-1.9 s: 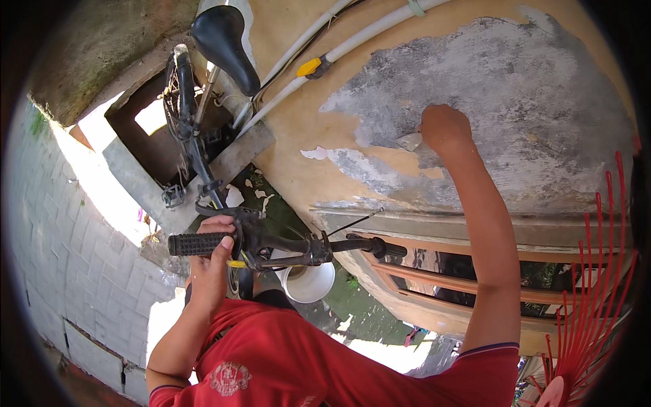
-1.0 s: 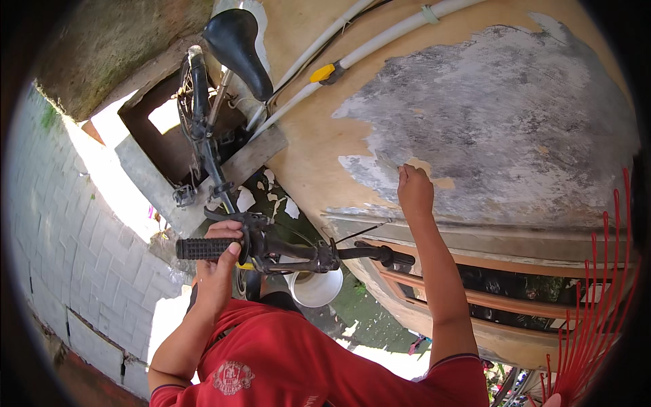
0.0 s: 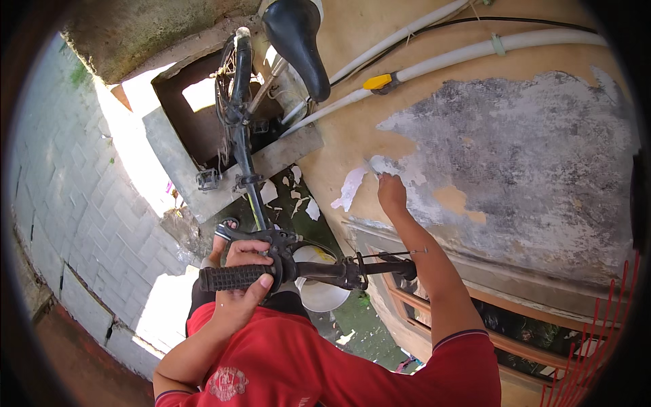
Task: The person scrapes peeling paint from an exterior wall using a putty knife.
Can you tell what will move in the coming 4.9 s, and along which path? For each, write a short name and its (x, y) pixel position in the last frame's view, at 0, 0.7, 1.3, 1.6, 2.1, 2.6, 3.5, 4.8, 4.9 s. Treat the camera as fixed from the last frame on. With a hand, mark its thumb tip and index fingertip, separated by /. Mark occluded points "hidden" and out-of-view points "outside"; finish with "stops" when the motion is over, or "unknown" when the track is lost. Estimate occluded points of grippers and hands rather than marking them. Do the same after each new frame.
metal putty knife: (376, 174) (407, 187) (397, 169) (395, 165) (373, 160) (386, 161) (354, 152) (361, 150) (359, 148)
small black bicycle: (249, 181) (258, 179) (254, 177) (252, 175) (267, 177) (255, 176) (244, 168) (249, 172) (248, 173)
left hand: (272, 279)/(267, 262) (262, 269)/(260, 255) (254, 272)/(252, 257) (253, 277)/(250, 261) (251, 277)/(249, 261) (257, 281)/(252, 263) (252, 292)/(253, 274) stops
right hand: (382, 176)/(385, 180) (412, 206)/(415, 198) (398, 175)/(400, 169) (393, 169)/(394, 163) (369, 168)/(370, 165) (392, 171)/(394, 167) (360, 158)/(362, 157) (368, 160)/(366, 159) (367, 158)/(365, 154)

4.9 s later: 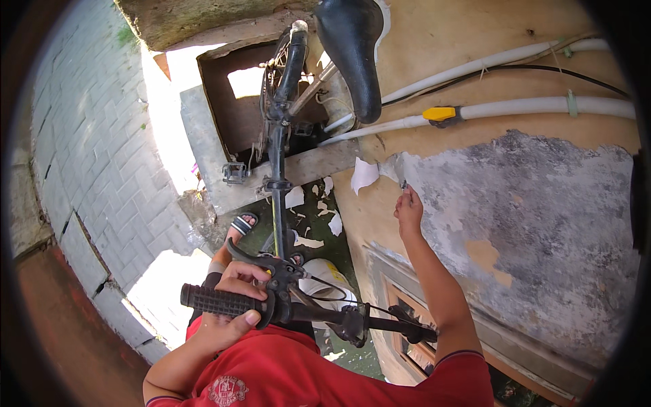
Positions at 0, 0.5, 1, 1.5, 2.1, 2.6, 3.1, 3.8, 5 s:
metal putty knife: (400, 176) (409, 171) (418, 170) (419, 156) (412, 166) (410, 174) (394, 214) (396, 175) (393, 201)
small black bicycle: (278, 185) (284, 181) (292, 179) (297, 181) (288, 179) (289, 176) (290, 178) (290, 174) (284, 163)
left hand: (257, 316)/(261, 295) (260, 314)/(263, 294) (265, 311)/(267, 290) (267, 313)/(269, 292) (270, 316)/(272, 295) (273, 316)/(275, 297) (276, 316)/(279, 297) (282, 320)/(285, 302) (291, 324)/(293, 305)
right hand: (406, 189)/(405, 184) (411, 179)/(412, 174) (421, 184)/(421, 177) (422, 172)/(423, 166) (402, 139)/(408, 147) (400, 139)/(403, 148) (389, 215)/(398, 220) (403, 187)/(407, 185) (395, 206)/(395, 202)

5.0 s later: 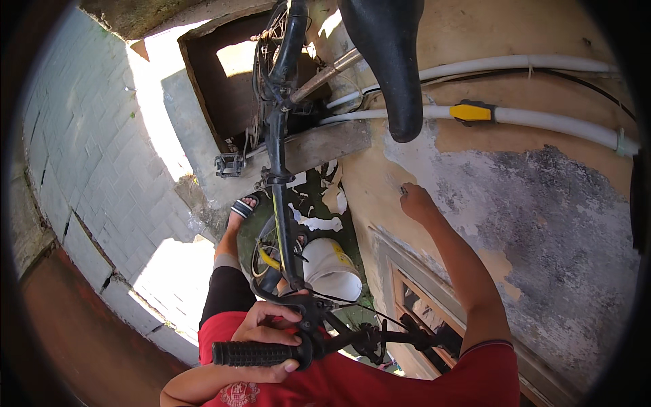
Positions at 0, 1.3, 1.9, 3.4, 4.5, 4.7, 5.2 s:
metal putty knife: (403, 190) (470, 208) (453, 193) (428, 150) (417, 177) (421, 176) (417, 110)
small black bicycle: (278, 177) (290, 206) (289, 213) (305, 213) (294, 213) (294, 212) (302, 213)
left hand: (298, 364)/(299, 345) (308, 340)/(307, 321) (302, 341)/(300, 325) (305, 342)/(302, 322) (308, 344)/(305, 326) (310, 344)/(308, 325) (306, 346)/(302, 329)
right hand: (405, 196)/(404, 191) (468, 229)/(473, 217) (450, 210)/(455, 201) (426, 169)/(427, 164) (418, 198)/(420, 198) (424, 193)/(434, 186) (419, 132)/(426, 119)

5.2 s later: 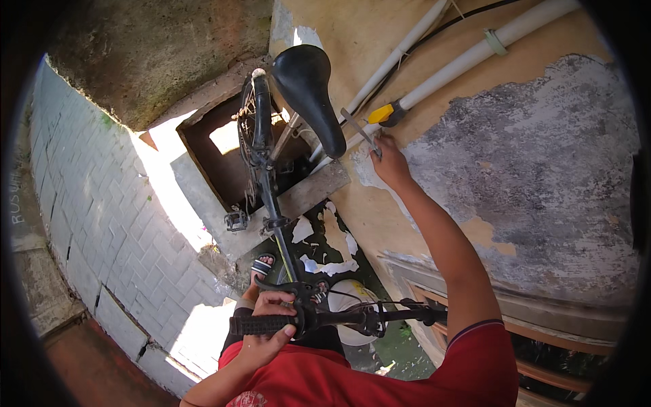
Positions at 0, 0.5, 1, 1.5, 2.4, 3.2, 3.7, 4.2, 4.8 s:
metal putty knife: (363, 134) (386, 195) (478, 253) (499, 233) (524, 130) (578, 106) (590, 109) (579, 86) (544, 112)
small black bicycle: (276, 223) (280, 239) (287, 268) (286, 286) (276, 271) stops
large peeled paint flake: hidden hidden hidden hidden (512, 69) (512, 69) (553, 52) (541, 46) (521, 48)
left hand: (296, 328)/(292, 313) (308, 319)/(304, 304) (350, 294)/(345, 283) (353, 269)/(349, 261) (257, 238)/(265, 242) (543, 85)/(534, 58) (549, 66)/(533, 45) (534, 71)/(525, 58) (519, 68)/(514, 58)
right hand: (370, 151)/(374, 139) (394, 208)/(402, 209) (469, 274)/(475, 270) (491, 266)/(498, 243) (520, 156)/(525, 139) (584, 140)/(578, 124) (600, 142)/(594, 127) (595, 124)/(588, 110) (555, 131)/(552, 118)

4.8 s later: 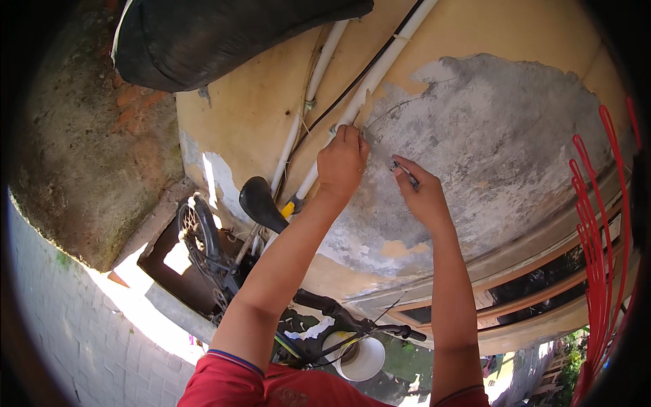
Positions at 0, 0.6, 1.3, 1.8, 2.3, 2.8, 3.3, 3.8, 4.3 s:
metal putty knife: (389, 161) (375, 187) (341, 184) (336, 189) (353, 175) (343, 180) (338, 190) (372, 245) (377, 271)
large peeled paint flake: (363, 119) (285, 190) (360, 253) hidden hidden hidden hidden hidden hidden
left hand: (362, 141)/(356, 137) (297, 199)/(291, 201) (354, 275)/(348, 263) (294, 256)/(292, 255) (283, 255)/(282, 256) (321, 192)/(314, 192) (327, 182)/(319, 185) (323, 176)/(317, 186) (320, 187)/(316, 188)
right hand: (399, 171)/(398, 159) (386, 202)/(387, 190) (355, 196)/(355, 188) (351, 198)/(350, 197) (367, 180)/(366, 177) (358, 189)/(356, 181) (352, 201)/(349, 189) (379, 252)/(378, 241) (389, 289)/(389, 278)

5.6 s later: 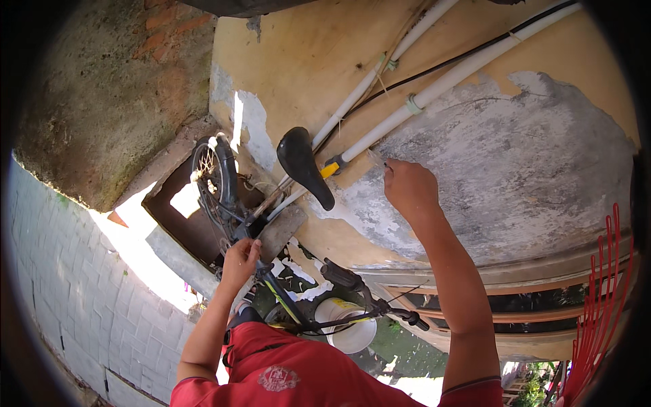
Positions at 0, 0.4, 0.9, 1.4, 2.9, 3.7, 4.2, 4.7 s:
metal putty knife: (378, 160) (391, 151) (411, 164) (397, 169) (484, 128) (486, 109) (494, 122) (515, 103)
left hand: (258, 243)/(257, 251) (275, 259)/(270, 264) (272, 258)/(268, 262) (285, 261)/(279, 263) (272, 258)/(267, 262) (268, 259)/(264, 264) (265, 253)/(261, 258) (269, 262)/(264, 266)
right hand: (400, 172)/(400, 170) (407, 157)/(407, 150) (429, 175)/(426, 169) (410, 183)/(408, 175) (479, 152)/(483, 138) (486, 116)/(474, 115) (477, 147)/(468, 148) (497, 130)/(489, 129)

